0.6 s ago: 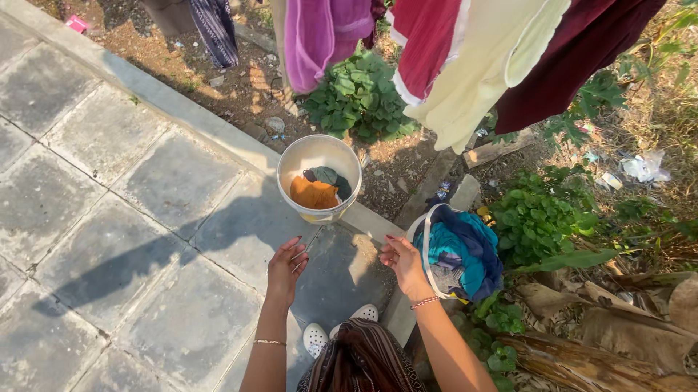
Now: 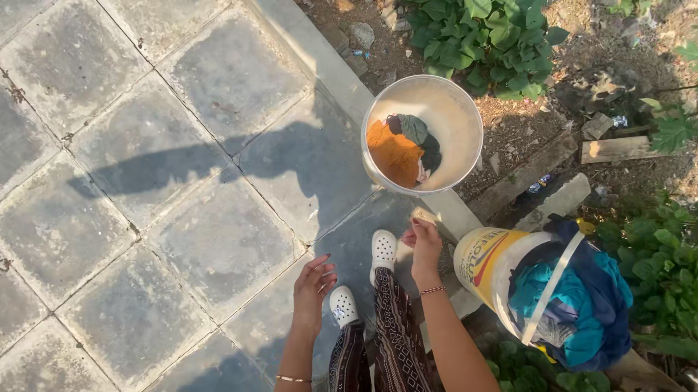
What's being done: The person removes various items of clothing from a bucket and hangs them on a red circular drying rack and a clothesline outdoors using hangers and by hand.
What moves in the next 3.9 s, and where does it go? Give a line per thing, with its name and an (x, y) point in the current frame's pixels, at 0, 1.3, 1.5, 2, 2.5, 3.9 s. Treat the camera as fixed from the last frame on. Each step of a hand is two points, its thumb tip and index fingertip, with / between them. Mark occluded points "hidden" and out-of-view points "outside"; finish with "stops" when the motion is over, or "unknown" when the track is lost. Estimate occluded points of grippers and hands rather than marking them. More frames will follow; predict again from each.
white plastic bucket: (421, 135) (419, 119) (420, 105) (413, 101) hidden hidden
dark green garment: (416, 132) (434, 145) (429, 134) (443, 129) (473, 117) (399, 199)
black camisole: hidden hidden (418, 150) (441, 165) (468, 98) hidden
pink checkered underwear: hidden hidden (399, 143) (433, 144) (525, 53) (484, 238)
left hand: (319, 267)/(326, 258) (376, 189)/(375, 171) (385, 176)/(385, 157) (390, 176)/(384, 153) (383, 199)/(377, 184) (418, 189)/(416, 173)
right hand: (416, 225)/(413, 220) (395, 149)/(403, 141) (407, 160)/(412, 153) (457, 164)/(460, 163) (567, 97)/(574, 84) (628, 252)/(626, 259)

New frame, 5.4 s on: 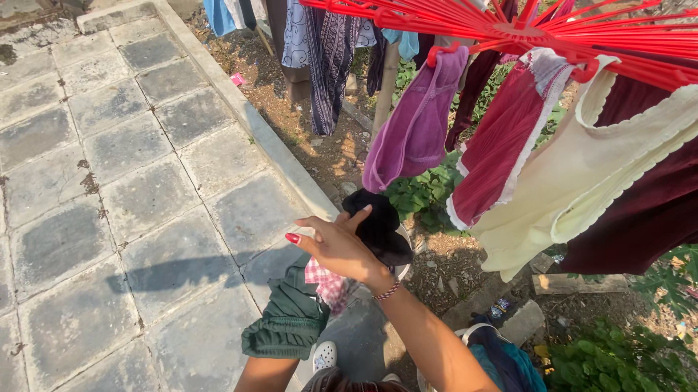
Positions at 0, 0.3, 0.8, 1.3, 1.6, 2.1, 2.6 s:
dark green garment: (287, 318) (286, 314) (267, 342) hidden hidden hidden hidden
black camisole: (378, 226) (359, 215) (269, 199) (284, 334) (286, 327) (287, 324) (282, 317)
pink checkered underwear: (327, 281) (359, 261) (307, 228) (391, 324) (379, 267) (372, 253) (347, 211)
left hand: (353, 209)/(360, 215) (349, 201)/(362, 207) (305, 239)/(315, 236) (294, 199)/(298, 196) (318, 201)/(326, 198) (357, 215)/(370, 212) (328, 193)/(343, 189)
right hand: (300, 241)/(301, 221) (367, 215)/(385, 193) (304, 247)/(281, 236) (350, 281)/(328, 272) (365, 204)/(363, 179) (393, 182)/(395, 173) (367, 197)/(372, 198)

